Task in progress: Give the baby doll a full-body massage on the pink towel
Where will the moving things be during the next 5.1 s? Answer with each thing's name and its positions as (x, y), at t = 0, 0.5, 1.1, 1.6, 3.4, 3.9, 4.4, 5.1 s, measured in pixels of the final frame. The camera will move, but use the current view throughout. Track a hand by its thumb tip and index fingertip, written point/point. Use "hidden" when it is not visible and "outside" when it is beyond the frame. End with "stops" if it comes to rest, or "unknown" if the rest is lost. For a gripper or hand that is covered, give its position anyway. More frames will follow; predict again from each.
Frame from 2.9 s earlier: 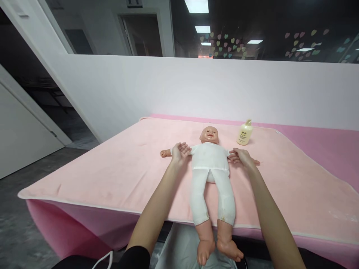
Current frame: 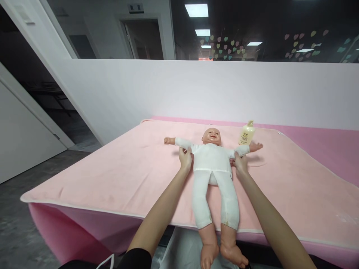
right hand: (235, 153)/(236, 153) (231, 158)/(227, 150) (231, 155)/(229, 153) (232, 153)/(232, 151) (232, 154)/(232, 152) (232, 154)/(231, 153) (232, 154)/(231, 152) (237, 155)/(238, 153)

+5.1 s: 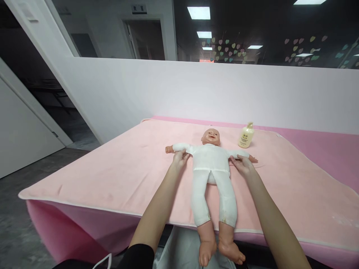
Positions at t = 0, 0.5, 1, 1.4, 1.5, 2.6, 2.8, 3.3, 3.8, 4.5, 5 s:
left hand: (186, 149)/(184, 147) (159, 149)/(151, 145) (197, 154)/(194, 158) unknown
right hand: (236, 156)/(237, 154) (264, 160)/(270, 157) (229, 157)/(230, 156) (236, 153)/(236, 152) (238, 150)/(238, 149) (230, 157)/(229, 153) (227, 153)/(229, 153) (230, 157)/(230, 154) (228, 153)/(229, 158) (228, 153)/(229, 157) (229, 156)/(229, 152)

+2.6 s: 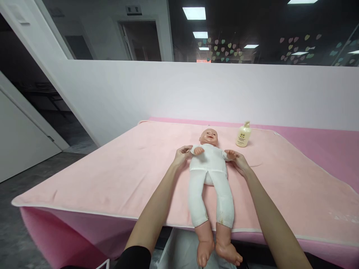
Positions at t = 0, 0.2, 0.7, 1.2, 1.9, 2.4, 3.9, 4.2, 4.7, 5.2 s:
left hand: (194, 153)/(190, 150) (194, 149)/(193, 145) (194, 154)/(190, 151) (191, 146)/(191, 149) (191, 147)/(191, 147) (193, 152)/(192, 147) stops

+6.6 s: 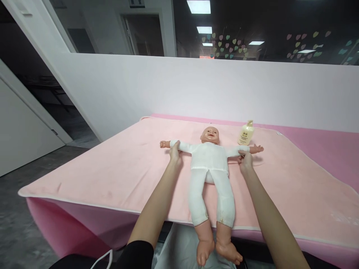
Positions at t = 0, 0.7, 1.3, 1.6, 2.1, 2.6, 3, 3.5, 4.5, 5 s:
left hand: (177, 141)/(175, 144) (156, 144)/(149, 142) (203, 154)/(207, 153) (203, 154)/(207, 153) (203, 211)/(209, 207) (198, 240)/(195, 233) (199, 196)/(201, 191) (201, 184)/(203, 175) (210, 180)/(216, 174) (192, 235)/(196, 219)
right hand: (238, 150)/(242, 152) (268, 157)/(270, 160) unknown

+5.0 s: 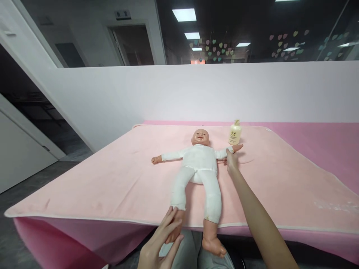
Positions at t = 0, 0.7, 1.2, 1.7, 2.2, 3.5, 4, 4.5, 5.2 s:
left hand: (180, 237)/(183, 221) (186, 208)/(186, 187) (182, 202)/(180, 182) (189, 201)/(190, 181) (187, 185)/(187, 169) (188, 188)/(189, 171) (179, 206)/(178, 183) (177, 220)/(179, 196) (165, 182)/(169, 177)
right hand: (226, 149)/(228, 150) (220, 149)/(222, 147) (217, 151)/(219, 146) (218, 150)/(220, 147) (212, 154)/(212, 146) (215, 150)/(217, 147) (217, 150)/(219, 146) (224, 148)/(227, 149) (241, 146)/(252, 140)

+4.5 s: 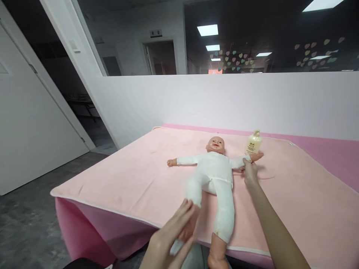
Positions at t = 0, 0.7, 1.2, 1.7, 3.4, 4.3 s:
left hand: (193, 230)/(197, 204) (182, 187)/(185, 181) (182, 158)/(183, 159) (196, 154)/(194, 148) (198, 154)/(197, 152) (197, 156)/(197, 154)
right hand: (242, 159)/(244, 160) (263, 160)/(276, 154) (221, 261)/(232, 234) (236, 256)/(234, 231) (230, 255)/(235, 250) (238, 241)/(240, 242)

